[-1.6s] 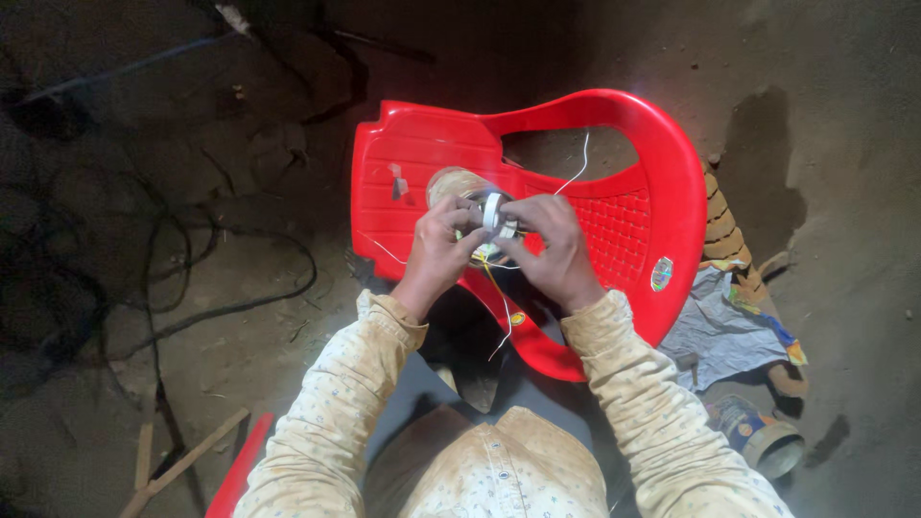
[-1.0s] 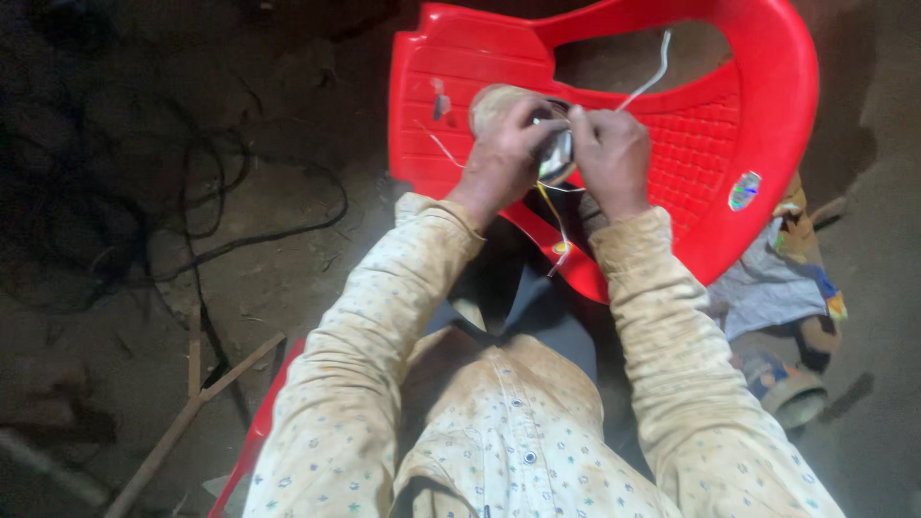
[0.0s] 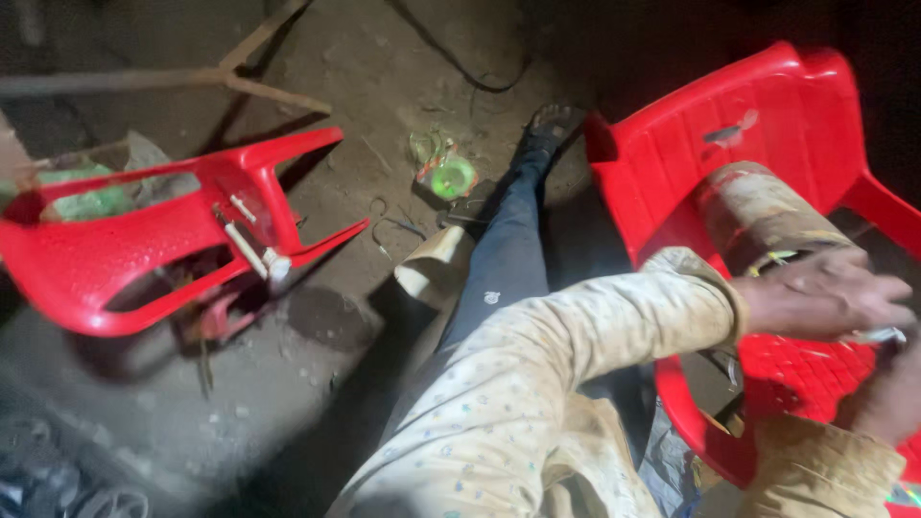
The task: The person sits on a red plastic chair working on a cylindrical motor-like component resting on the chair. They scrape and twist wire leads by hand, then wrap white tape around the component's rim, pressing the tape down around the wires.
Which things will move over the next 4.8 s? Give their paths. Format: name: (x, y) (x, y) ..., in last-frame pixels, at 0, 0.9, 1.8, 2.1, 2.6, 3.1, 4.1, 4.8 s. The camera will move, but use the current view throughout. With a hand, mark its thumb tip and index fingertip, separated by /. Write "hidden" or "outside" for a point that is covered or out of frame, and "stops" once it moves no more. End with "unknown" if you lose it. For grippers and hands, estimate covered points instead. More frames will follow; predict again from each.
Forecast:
white tape roll: (878, 335) (841, 319) (857, 329) (831, 322) (894, 323) (826, 315) (812, 323) (814, 330)
left hand: (903, 334)/outside (827, 292)/(880, 299) (880, 314)/outside (857, 325)/(878, 326) (835, 313)/(869, 317) (832, 278)/(863, 296) (835, 289)/(855, 300) (838, 292)/(848, 306)
right hand: outside outside/(913, 331) (889, 388)/(870, 388) (833, 365)/(831, 368) (861, 314)/(873, 320) outside/(903, 350) (786, 315)/(817, 329) (780, 319)/(822, 338)

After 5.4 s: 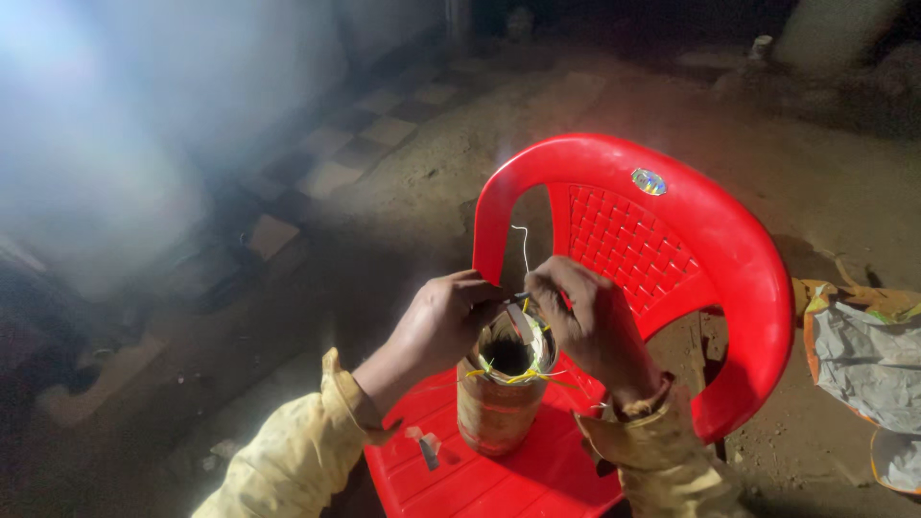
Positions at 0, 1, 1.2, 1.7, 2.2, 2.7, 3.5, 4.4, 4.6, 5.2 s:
white tape roll: (520, 321) (505, 307) (511, 275) (518, 320) (523, 289) (521, 303) (532, 317) (544, 294) (539, 274) (542, 311)
left hand: (494, 309)/(509, 293) (491, 313)/(501, 302) (497, 316)/(503, 300) (500, 304)/(509, 290) (510, 317)/(512, 302) (504, 308)/(504, 304) (509, 307)/(512, 296) (517, 308)/(519, 301) (521, 313)/(521, 303) (516, 305)/(517, 302)
right hand: (523, 286)/(531, 285) (520, 337)/(501, 306) (510, 291)/(526, 295) (525, 316)/(530, 306) (521, 277)/(543, 297) (512, 340)/(524, 299) (521, 329)/(537, 308) (527, 328)/(532, 294) (528, 288)/(537, 287) (529, 345)/(541, 305)

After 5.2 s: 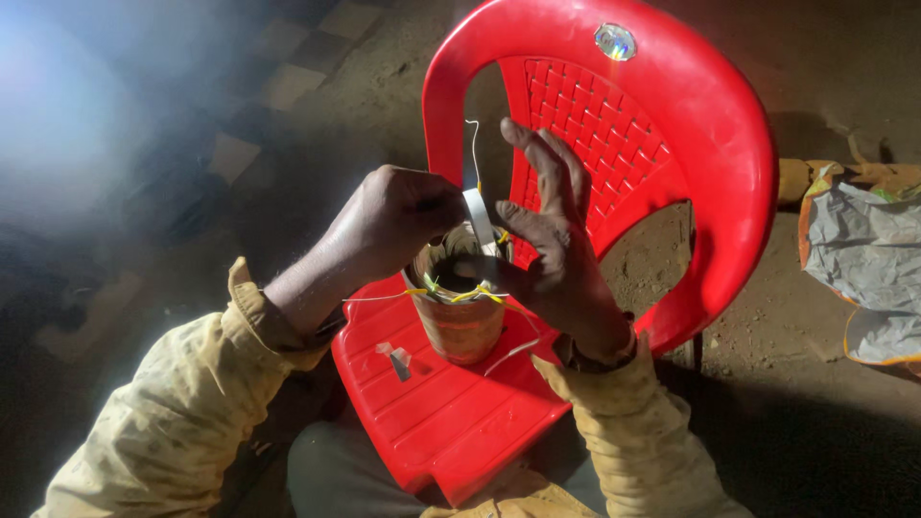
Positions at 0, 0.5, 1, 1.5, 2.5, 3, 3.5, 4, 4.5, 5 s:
white tape roll: (479, 220) (477, 196) (498, 191) (491, 213) (480, 219) (496, 177) (487, 223) (492, 183) (497, 212) (479, 199)
left hand: (457, 215)/(461, 211) (463, 222)/(479, 189) (473, 211)/(474, 203) (468, 222)/(483, 193) (469, 206)/(471, 187) (476, 212)/(470, 208) (467, 206)/(464, 206) (482, 211)/(477, 201) (478, 203)/(470, 206) (474, 218)/(479, 199)
right hand: (466, 261)/(477, 214) (494, 175)/(500, 183) (473, 229)/(489, 193) (504, 175)/(502, 193) (511, 180)/(508, 187) (486, 191)/(487, 187) (501, 214)/(500, 210) (492, 198)/(494, 200) (495, 229)/(498, 204) (491, 178)/(483, 193)

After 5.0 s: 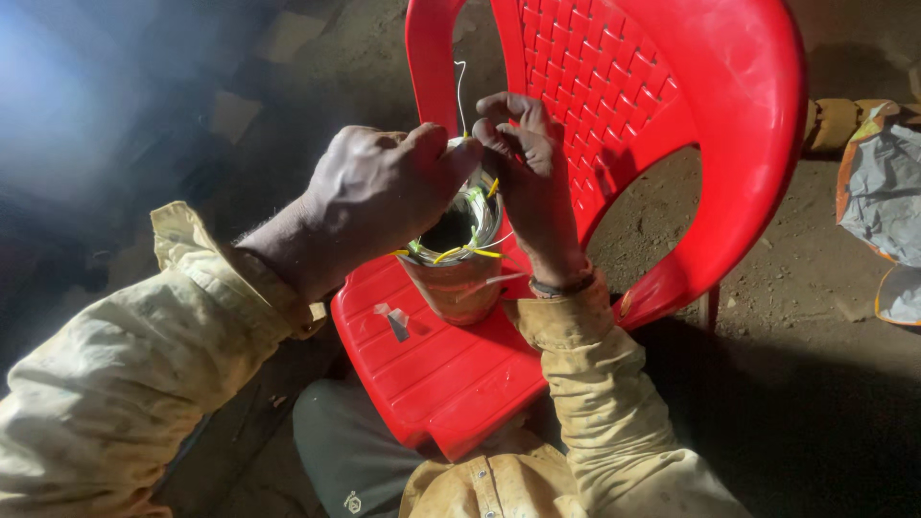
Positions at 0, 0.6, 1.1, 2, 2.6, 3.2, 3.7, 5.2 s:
white tape roll: (462, 150) (480, 132) (472, 119) (480, 111) (454, 163) (454, 159) (471, 161) (453, 116)
left hand: (455, 171)/(461, 149) (451, 156)/(449, 148) (452, 163)/(447, 153) (454, 151)/(447, 149) (437, 143)/(448, 135) (442, 155)/(453, 136) (457, 155)/(450, 151) (468, 161)/(450, 111)
right hand: (475, 126)/(468, 143) (462, 171)/(474, 134) (468, 150)/(471, 141) (463, 150)/(470, 129) (492, 121)/(476, 133) (473, 143)/(469, 151) (469, 184)/(469, 147) (481, 156)/(479, 143)

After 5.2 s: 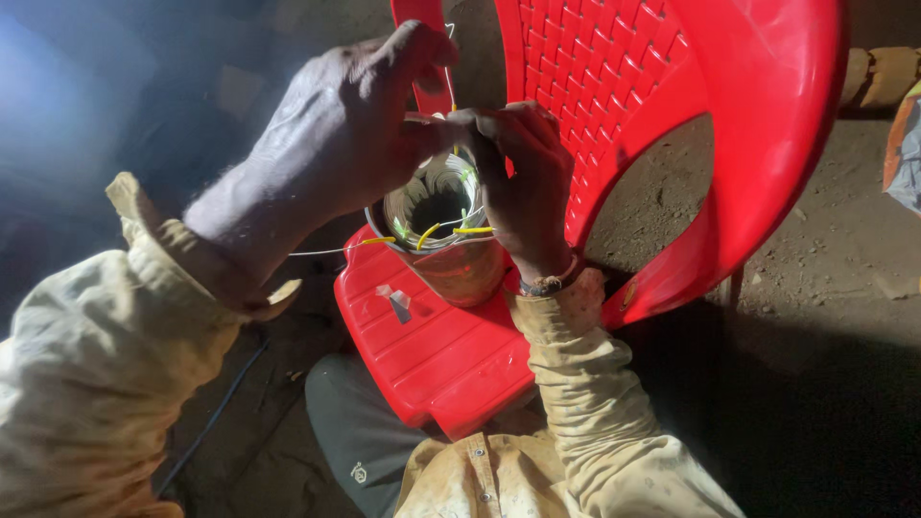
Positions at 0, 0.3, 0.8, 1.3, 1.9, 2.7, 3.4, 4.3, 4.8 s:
white tape roll: (432, 89) (455, 86) (470, 91) (480, 131) (446, 154) (468, 146) (471, 136) (446, 93) (433, 71)
left hand: (451, 140)/(429, 83) (462, 127)/(445, 107) (445, 119)/(449, 57) (458, 150)/(461, 120) (445, 184)/(437, 99) (464, 176)/(450, 122) (456, 159)/(446, 116) (444, 97)/(418, 105) (454, 106)/(430, 93)
right hand: (470, 132)/(466, 118) (469, 133)/(468, 123) (472, 135)/(478, 126) (469, 139)/(471, 122) (471, 135)/(469, 118) (471, 141)/(465, 125) (462, 138)/(458, 124) (453, 137)/(456, 124) (452, 137)/(446, 123)

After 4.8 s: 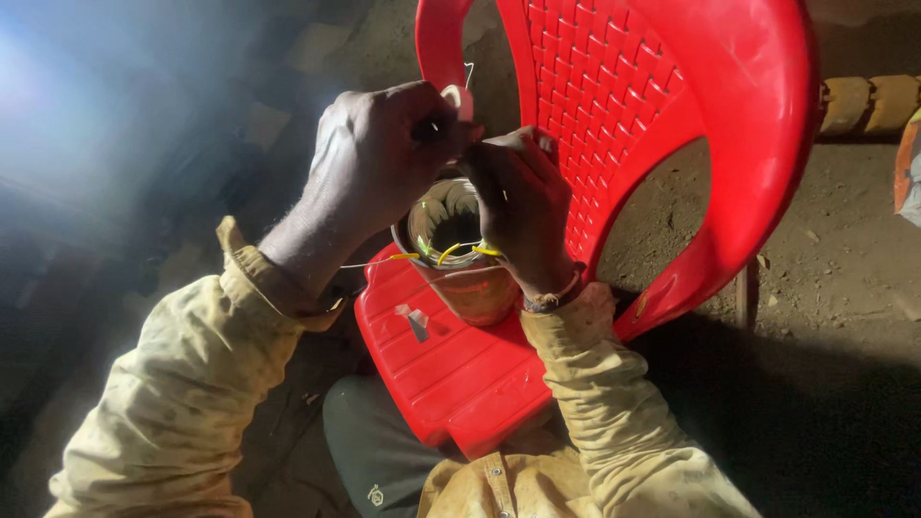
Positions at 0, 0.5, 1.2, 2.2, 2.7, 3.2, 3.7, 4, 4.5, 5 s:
white tape roll: (456, 105) (470, 174) (476, 152) (444, 144) (438, 124) (442, 115) (458, 183) (432, 126) (462, 167) (436, 174)
left hand: (475, 135)/(454, 124) (469, 206)/(460, 143) (473, 179)/(448, 143) (448, 122)/(427, 97) (455, 130)/(439, 139) (450, 150)/(432, 143) (448, 214)/(439, 159) (442, 133)/(426, 148) (451, 197)/(438, 161) (441, 205)/(420, 137)
right hand: (472, 162)/(467, 150) (480, 167)/(473, 143) (478, 164)/(464, 142) (476, 169)/(467, 144) (472, 169)/(459, 152) (464, 166)/(449, 148) (471, 174)/(453, 145) (466, 174)/(452, 151) (463, 178)/(448, 146) (458, 175)/(446, 141)

